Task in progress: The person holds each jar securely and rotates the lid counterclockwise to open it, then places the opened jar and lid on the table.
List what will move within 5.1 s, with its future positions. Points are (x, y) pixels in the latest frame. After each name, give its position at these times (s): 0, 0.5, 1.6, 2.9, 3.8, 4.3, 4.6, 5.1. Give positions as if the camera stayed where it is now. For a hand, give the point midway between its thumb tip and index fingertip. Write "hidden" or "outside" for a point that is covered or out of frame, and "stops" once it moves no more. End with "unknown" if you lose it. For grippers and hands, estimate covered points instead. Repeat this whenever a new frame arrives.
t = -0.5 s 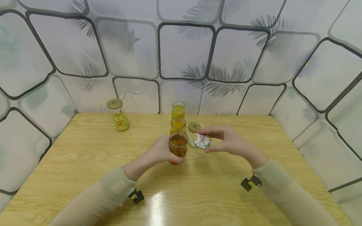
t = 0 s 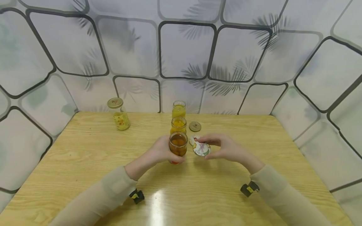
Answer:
white lid with colorful floral pattern: (201, 149) (201, 153) (199, 158) stops
right hand: (201, 149) (201, 153) (198, 159) stops

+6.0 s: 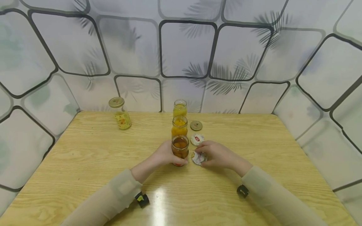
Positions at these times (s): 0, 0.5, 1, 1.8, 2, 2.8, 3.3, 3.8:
left hand: (187, 155) (186, 152) (180, 148) (169, 136) (163, 131) (139, 96) (120, 89) (116, 98)

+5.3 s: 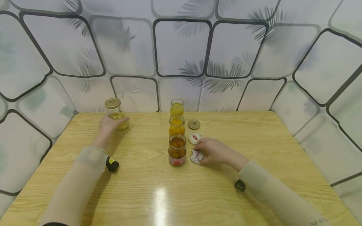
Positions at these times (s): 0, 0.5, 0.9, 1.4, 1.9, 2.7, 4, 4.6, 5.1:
glass jar of pale yellow fruit with yellow label: (118, 116) (118, 116) (118, 116) (118, 117) (119, 119) (124, 116) (152, 137) (160, 149) (168, 158)
gold metal lid with red logo: (113, 103) (113, 103) (113, 103) (114, 103) (114, 105) (121, 99) (152, 119) (162, 134) (171, 143)
left hand: (123, 115) (123, 115) (123, 116) (123, 117) (124, 119) (134, 118) (160, 142) (168, 156) (177, 163)

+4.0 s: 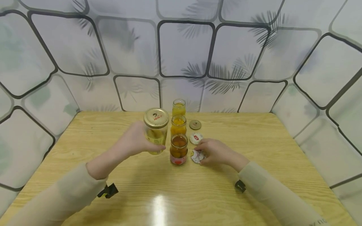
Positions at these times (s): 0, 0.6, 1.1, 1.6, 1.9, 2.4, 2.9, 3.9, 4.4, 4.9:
glass jar of pale yellow fruit with yellow label: (156, 135) (164, 147) (172, 156) (177, 161) (179, 164) (180, 167) (180, 168) stops
gold metal lid with red logo: (156, 117) (165, 133) (174, 142) (180, 148) (182, 151) (183, 155) (183, 156) stops
left hand: (163, 141) (171, 154) (179, 161) (183, 170) (184, 173) (185, 176) stops
right hand: (197, 156) (197, 156) (197, 156) (197, 156) (197, 156) (198, 157) (198, 148) (193, 149) (186, 161) (183, 161)

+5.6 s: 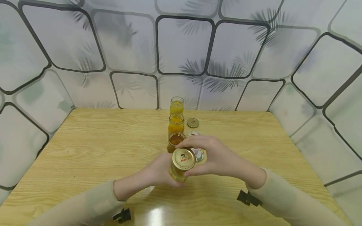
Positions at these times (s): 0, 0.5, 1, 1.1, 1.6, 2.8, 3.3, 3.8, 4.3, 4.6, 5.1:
gold metal lid with red logo: (184, 159) (185, 159) (184, 166) (185, 167) (185, 164) (185, 162) (185, 162) (186, 159) (193, 155) (197, 155) (204, 159)
right hand: (181, 161) (181, 163) (182, 169) (183, 170) (183, 166) (180, 167) (179, 167) (181, 163) (187, 158) (191, 158) (199, 160)

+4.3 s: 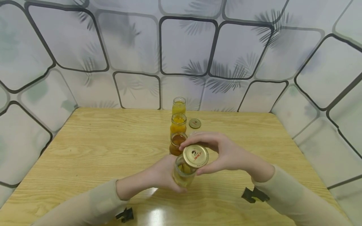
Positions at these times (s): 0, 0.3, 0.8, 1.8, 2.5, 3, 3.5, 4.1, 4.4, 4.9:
glass jar of pale yellow fruit with yellow label: (184, 171) (183, 172) (182, 173) (181, 174) (180, 175) (179, 176) (180, 178) stops
gold metal lid with red logo: (196, 156) (199, 156) (207, 160) (207, 173) (204, 180) (203, 183) (202, 185) stops
left hand: (189, 181) (188, 181) (188, 182) (186, 183) (185, 184) (185, 184) (185, 185) stops
right hand: (190, 159) (193, 159) (202, 161) (203, 174) (199, 182) (198, 186) stops

